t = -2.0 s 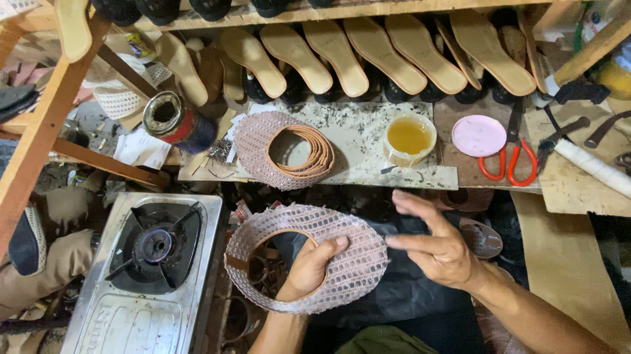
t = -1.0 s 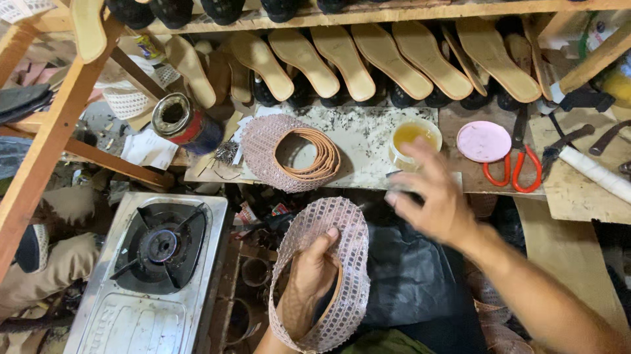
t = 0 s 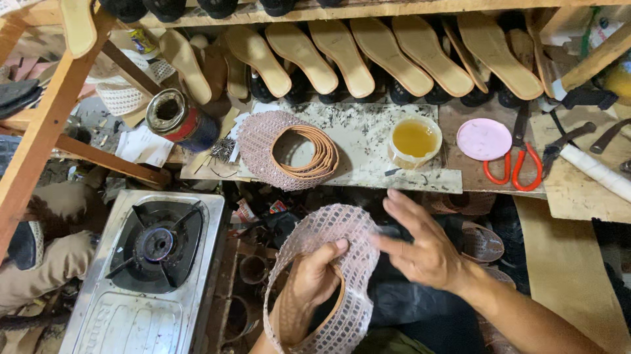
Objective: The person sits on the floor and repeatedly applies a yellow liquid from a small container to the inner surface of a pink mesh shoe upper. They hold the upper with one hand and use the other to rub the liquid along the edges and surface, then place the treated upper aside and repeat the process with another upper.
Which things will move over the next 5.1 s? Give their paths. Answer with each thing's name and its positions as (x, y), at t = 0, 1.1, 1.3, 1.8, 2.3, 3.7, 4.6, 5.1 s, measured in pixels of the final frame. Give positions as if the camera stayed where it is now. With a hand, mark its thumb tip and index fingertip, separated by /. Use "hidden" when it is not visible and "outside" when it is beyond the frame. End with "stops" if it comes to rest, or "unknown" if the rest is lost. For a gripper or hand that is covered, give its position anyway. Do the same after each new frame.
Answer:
pink mesh shoe upper: (327, 273) (313, 259) (344, 265) (501, 266) (522, 285) (490, 245) stops
pink mesh shoe upper: hidden hidden hidden hidden hidden hidden (320, 229) (319, 254)
left hand: (342, 243)/(352, 223) (294, 215)/(314, 212) (308, 226)/(333, 237) (345, 257)/(351, 248) (318, 255)/(319, 274) (332, 208)/(327, 206) (343, 247)/(339, 250) (310, 225)/(317, 221)
right hand: (392, 244)/(375, 237) (363, 351)/(384, 258) (350, 352)/(392, 272) (474, 333)/(507, 296) (506, 309)/(533, 300) (458, 265)/(469, 248) (411, 249)/(415, 217) (376, 281)/(368, 232)

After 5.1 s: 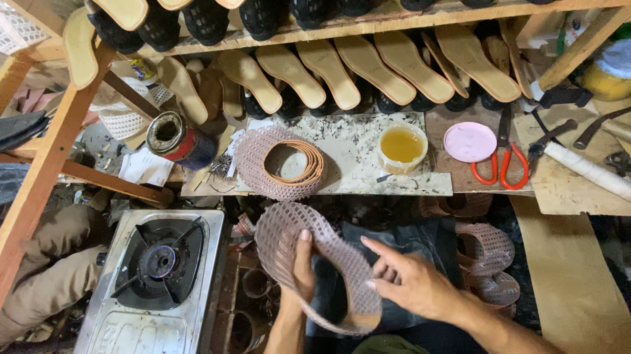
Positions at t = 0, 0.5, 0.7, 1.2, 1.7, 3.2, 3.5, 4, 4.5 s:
pink mesh shoe upper: (315, 264) (330, 280) (324, 282) (342, 268) (343, 272) (342, 270) (335, 271) (333, 265) (328, 259)
left hand: (305, 235)/(313, 231) (335, 251)/(338, 251) (330, 251)/(335, 247) (355, 246)/(364, 232) (354, 243)/(363, 235) (354, 242)/(362, 235) (344, 237)/(352, 235) (355, 243)/(360, 244) (338, 241)/(341, 254)
right hand: (372, 287)/(362, 238) (393, 176)/(400, 147) (401, 166)/(409, 157) (383, 251)/(366, 226) (393, 241)/(376, 227) (390, 248)/(366, 234) (384, 249)/(364, 245) (374, 252)/(367, 214) (391, 172)/(399, 146)

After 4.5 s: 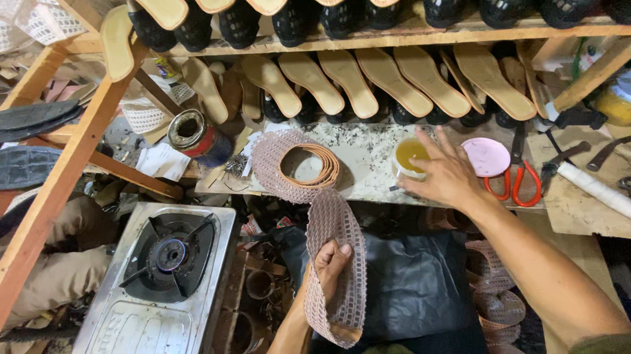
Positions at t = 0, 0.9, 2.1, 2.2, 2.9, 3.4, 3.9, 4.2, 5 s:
pink mesh shoe upper: (336, 265) (345, 260) (315, 276) (328, 267) (326, 261) (350, 250) (341, 269) (326, 259) (329, 248)
left hand: (347, 249)/(349, 261) (362, 243)/(372, 247) (356, 256)/(359, 260) (349, 255)/(346, 260) (348, 243)/(356, 241) (354, 249)/(363, 250) (344, 248)/(348, 236) (343, 248)/(352, 247) (347, 237)/(356, 236)
right hand: (404, 184)/(412, 159) (392, 249)/(373, 228) (387, 247)/(382, 214) (394, 219)/(391, 197) (406, 202)/(409, 196) (393, 250)/(371, 230) (418, 191)/(419, 166) (412, 182)/(421, 170) (391, 278)/(370, 273)

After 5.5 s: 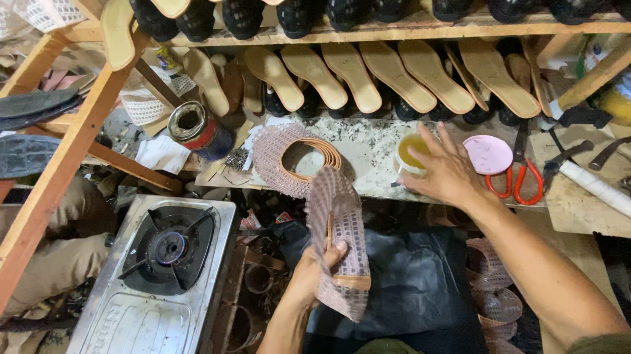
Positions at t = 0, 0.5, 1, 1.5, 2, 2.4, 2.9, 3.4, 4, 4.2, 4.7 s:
pink mesh shoe upper: (338, 242) (348, 256) (347, 257) (340, 247) (338, 250) (318, 263) (327, 276) (350, 276) (314, 276) (316, 274) (330, 278)
left hand: (341, 245)/(349, 244) (352, 243)/(357, 230) (349, 234)/(360, 232) (342, 233)/(349, 246) (323, 238)/(327, 226) (309, 236)/(320, 235) (345, 224)/(360, 228) (344, 226)/(348, 215) (315, 216)/(321, 208) (322, 216)/(327, 207) (339, 219)/(344, 214)
right hand: (404, 184)/(410, 151) (392, 252)/(378, 237) (393, 270)/(369, 260) (391, 275)/(369, 269) (412, 197)/(404, 175) (411, 177)/(420, 161) (386, 257)/(366, 243) (390, 254)/(369, 246) (414, 184)/(419, 170) (383, 225)/(381, 205) (381, 243)/(362, 239)

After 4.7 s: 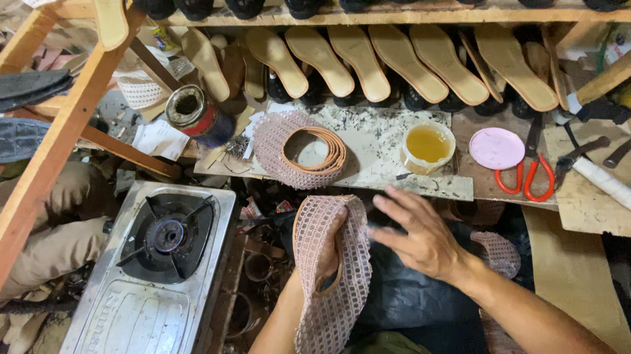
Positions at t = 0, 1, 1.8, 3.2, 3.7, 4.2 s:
pink mesh shoe upper: (332, 270) (324, 261) (332, 265) (335, 259) (330, 261) (329, 256)
left hand: (342, 212)/(348, 206) (333, 209)/(340, 206) (344, 213)/(349, 205) (349, 233)/(363, 234) (352, 237)/(365, 237) (341, 223)/(354, 222)
right hand: (385, 237)/(367, 233) (421, 170)/(428, 152) (400, 239)/(378, 232) (401, 249)/(389, 230) (403, 256)/(383, 249) (402, 257)/(382, 246)

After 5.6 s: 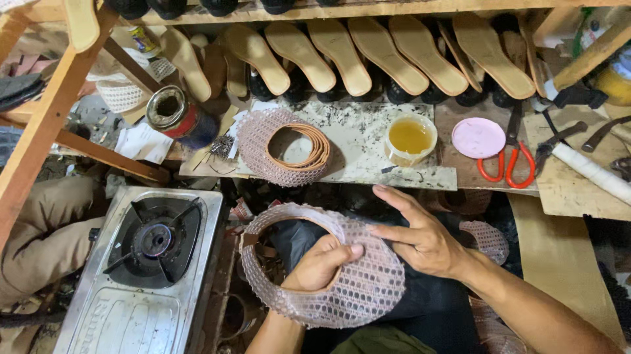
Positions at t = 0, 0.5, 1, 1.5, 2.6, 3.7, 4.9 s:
pink mesh shoe upper: (330, 267) (323, 264) (315, 266) (311, 259) (303, 263) (311, 265) (332, 280)
left hand: (358, 246)/(375, 246) (350, 244)/(367, 246) (339, 237)/(355, 235) (342, 242)/(352, 229) (329, 230)/(337, 218) (309, 222)/(315, 207) (341, 243)/(350, 217)
right hand: (394, 240)/(370, 230) (391, 242)/(372, 237) (384, 250)/(375, 223) (404, 169)/(412, 156) (400, 174)/(406, 161) (407, 162)/(416, 147) (386, 226)/(363, 214)

